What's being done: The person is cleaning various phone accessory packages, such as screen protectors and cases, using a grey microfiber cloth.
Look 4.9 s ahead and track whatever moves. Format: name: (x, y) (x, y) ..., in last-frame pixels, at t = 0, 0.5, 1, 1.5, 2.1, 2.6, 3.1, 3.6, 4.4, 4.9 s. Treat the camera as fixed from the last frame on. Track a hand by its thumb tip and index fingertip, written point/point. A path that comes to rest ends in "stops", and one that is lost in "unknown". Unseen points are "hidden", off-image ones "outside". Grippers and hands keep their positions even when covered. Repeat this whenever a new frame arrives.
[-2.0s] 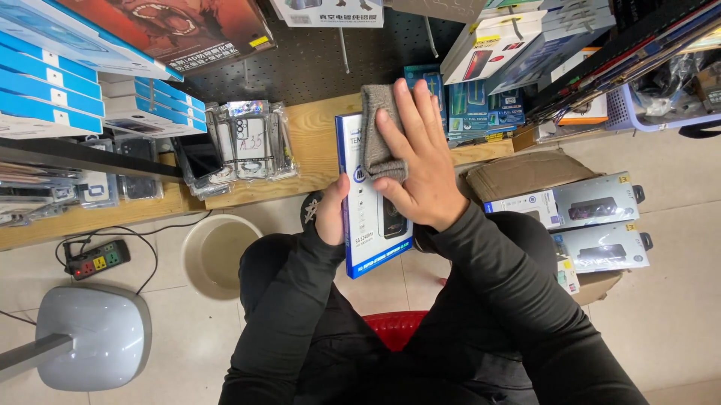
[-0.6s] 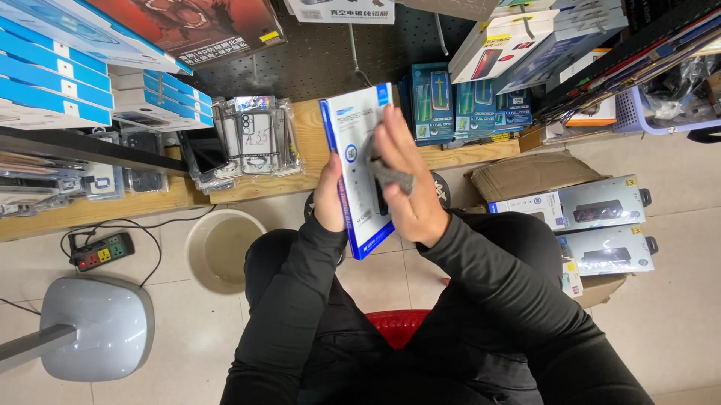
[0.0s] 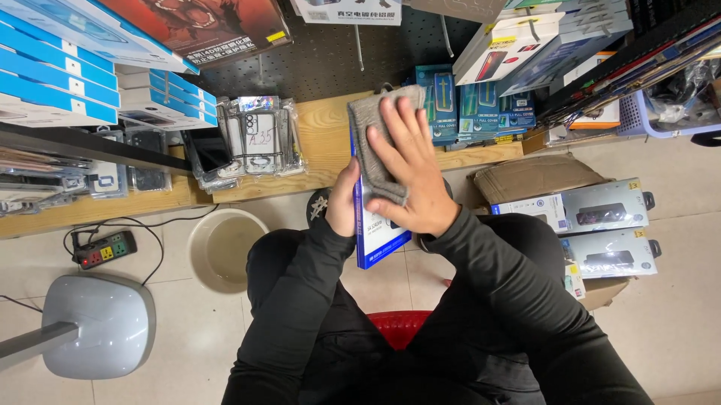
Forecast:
blue and white screen protector box: (381, 182) (380, 191) (376, 180) (304, 150) (393, 188) (379, 182) (389, 187) (315, 146) (274, 138) (372, 171)
grey microfiber cloth: (383, 141) (388, 151) (382, 163) (338, 235) (403, 136) (432, 110) (394, 135) (345, 214) (342, 210) (392, 149)
left hand: (350, 154)/(384, 132) (354, 149)/(395, 132) (348, 143)/(388, 122) (260, 135)/(303, 97) (368, 150)/(407, 143) (337, 168)/(377, 137) (361, 150)/(395, 135) (274, 120)/(316, 95) (241, 115)/(259, 93) (356, 153)/(371, 104)
right hand: (366, 217)/(365, 130) (365, 212)/(361, 142) (355, 223)/(354, 153) (325, 300)/(302, 247) (393, 172)/(392, 108) (447, 115)/(438, 83) (378, 193)/(377, 118) (331, 270)/(307, 218) (342, 253)/(318, 211) (415, 200)/(383, 129)

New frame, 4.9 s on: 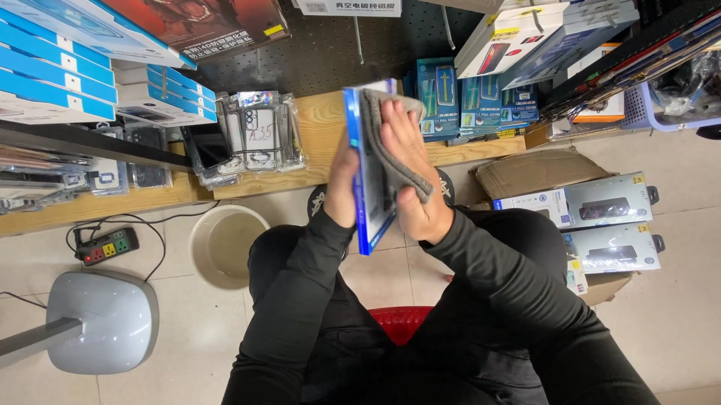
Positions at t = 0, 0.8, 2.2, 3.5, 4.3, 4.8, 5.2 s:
blue and white screen protector box: (372, 166) (302, 146) (338, 136) (352, 151) (345, 137) (344, 134) (400, 167)
grey microfiber cloth: (392, 144) (354, 246) (387, 240) (394, 211) (382, 229) (429, 145) (411, 127)
left hand: (356, 149)/(370, 98) (270, 119)/(291, 117) (318, 119)/(298, 94) (333, 123)/(296, 95) (345, 134)/(340, 118) (318, 125)/(346, 112) (400, 175)/(404, 127)
right hand: (416, 197)/(383, 124) (385, 270)/(332, 234) (420, 295)/(356, 249) (422, 234)/(369, 191) (394, 255)/(350, 216) (470, 116)/(464, 129) (419, 173)/(394, 108)

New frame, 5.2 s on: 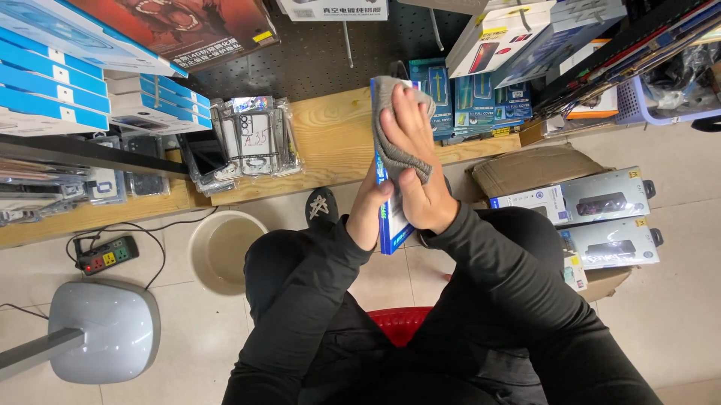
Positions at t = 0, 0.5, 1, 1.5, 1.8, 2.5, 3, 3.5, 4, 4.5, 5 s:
blue and white screen protector box: (392, 169) (401, 176) (399, 172) (340, 142) (309, 144) (317, 153) (325, 150) (291, 145) (281, 165) (301, 123) (298, 124)
grey microfiber cloth: (399, 129) (418, 116) (421, 105) (354, 180) (350, 218) (361, 191) (353, 192) (389, 154) (390, 185) (421, 140) (329, 213)
left hand: (391, 177)/(395, 129) (397, 189)/(419, 156) (388, 193)/(404, 150) (313, 152)/(355, 126) (274, 140)/(320, 115) (276, 154)/(323, 131) (292, 154)/(341, 128) (242, 152)/(293, 121) (321, 180)/(261, 145) (332, 171)/(279, 134) (265, 148)/(319, 105)
right hand: (408, 175)/(381, 111) (410, 147)/(416, 85) (416, 129)/(417, 73) (352, 238)/(324, 187) (374, 281)/(325, 241) (355, 229)/(344, 176) (344, 229)/(329, 181) (404, 160)/(391, 140) (411, 184)/(382, 170) (401, 135)/(402, 113) (329, 280)/(306, 224)

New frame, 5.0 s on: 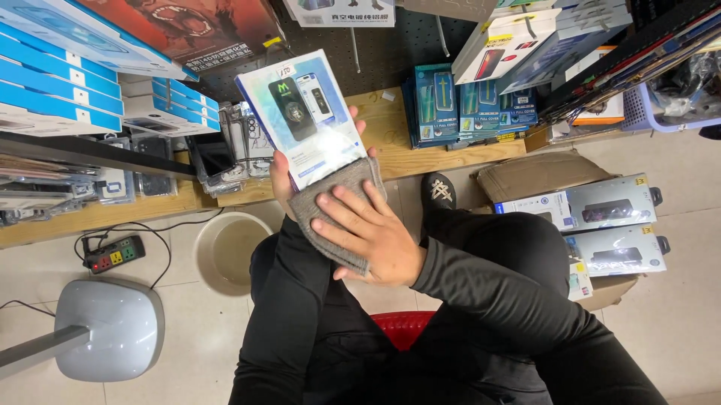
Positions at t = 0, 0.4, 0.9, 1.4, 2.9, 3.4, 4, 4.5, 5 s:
blue and white screen protector box: (306, 126) (392, 170) (371, 161) (339, 140) (395, 179) (401, 186) (372, 166) (328, 143) (400, 182)
grey microfiber cloth: (336, 214) (394, 153) (439, 114) (362, 181) (403, 143) (431, 111) (383, 169) (351, 211) (408, 154)
left hand: (274, 149)/(327, 108) (358, 165)/(396, 146) (340, 160)/(368, 137) (296, 138)/(336, 107) (370, 156)/(391, 137) (389, 185)/(411, 147) (342, 147)/(362, 132) (312, 147)/(312, 110) (400, 184)/(378, 122)
right hand: (334, 280)/(312, 224) (372, 207)/(370, 142) (456, 120)/(446, 88) (341, 224)/(333, 173) (380, 188)/(382, 125) (426, 139)/(435, 82) (400, 218)/(372, 154) (353, 243)/(338, 193) (419, 185)/(396, 129)

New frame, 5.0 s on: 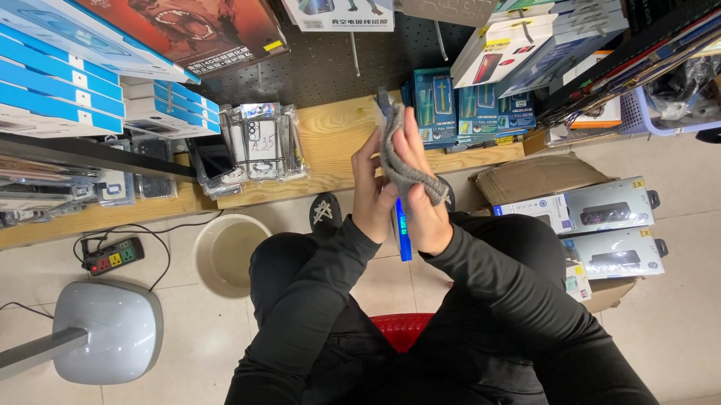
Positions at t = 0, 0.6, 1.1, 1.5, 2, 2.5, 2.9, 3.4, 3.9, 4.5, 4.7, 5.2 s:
blue and white screen protector box: (398, 186) (293, 141) (365, 169) (380, 174) (384, 187) (383, 188) (362, 171) (278, 140) (260, 141) (291, 175) (323, 196) (253, 177)
grey microfiber cloth: (406, 158) (362, 188) (405, 134) (441, 123) (404, 126) (403, 122) (370, 165) (331, 232) (386, 185) (385, 193) (393, 173) (366, 223)
left hand: (398, 187)/(376, 126) (252, 142)/(301, 97) (331, 167)/(376, 147) (348, 166)/(377, 142) (361, 175)/(391, 144) (352, 163)/(391, 149) (311, 137)/(360, 124) (226, 139)/(286, 99) (211, 169)/(237, 105) (258, 222)/(231, 172) (275, 218)/(232, 167) (314, 201)/(223, 164)
right hand: (417, 189)/(394, 133) (360, 222)/(350, 175) (405, 163)/(401, 110) (457, 131)/(449, 92) (397, 159)/(401, 101) (389, 158)/(395, 98) (348, 218)/(336, 160) (328, 291)/(299, 249) (413, 175)/(393, 165) (398, 173)/(382, 160) (405, 161)/(378, 152) (389, 196)/(377, 198)

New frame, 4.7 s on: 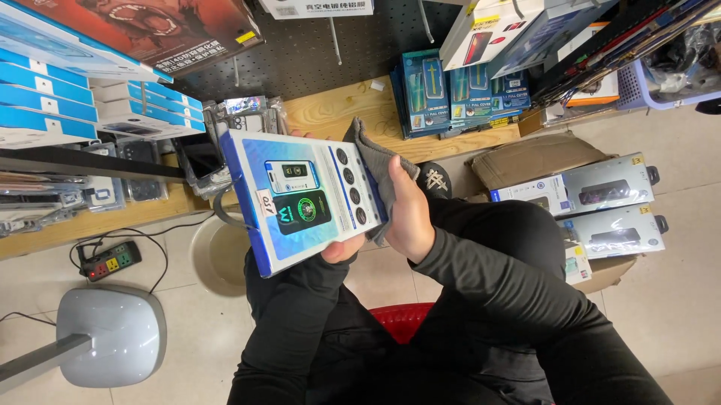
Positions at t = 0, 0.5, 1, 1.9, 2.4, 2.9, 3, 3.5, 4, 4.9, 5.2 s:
blue and white screen protector box: (309, 197) (231, 183) (364, 152) (378, 185) (359, 206) (367, 218) (364, 219) (370, 216) (326, 187) (344, 174) (336, 170)
grey microfiber cloth: (381, 169) (357, 221) (434, 124) (409, 147) (386, 164) (375, 167) (371, 171) (377, 163) (410, 159) (403, 177) (412, 164)
left hand: (260, 224)/(211, 172) (298, 204)/(199, 172) (387, 212)/(349, 121) (388, 240)/(369, 153) (388, 259)/(364, 150) (384, 277)/(358, 167) (381, 279)/(354, 168) (390, 270)/(365, 169) (368, 252)/(305, 144) (369, 247)/(331, 129) (364, 244)/(326, 126)
right hand: (392, 156)/(365, 147) (378, 192)/(367, 194) (466, 134)/(440, 110) (476, 174)/(389, 114) (450, 202)/(379, 120) (423, 216)/(350, 149) (421, 219)/(345, 163) (434, 216)/(352, 173) (475, 155)/(370, 148) (384, 156)/(366, 137) (425, 151)/(390, 133)

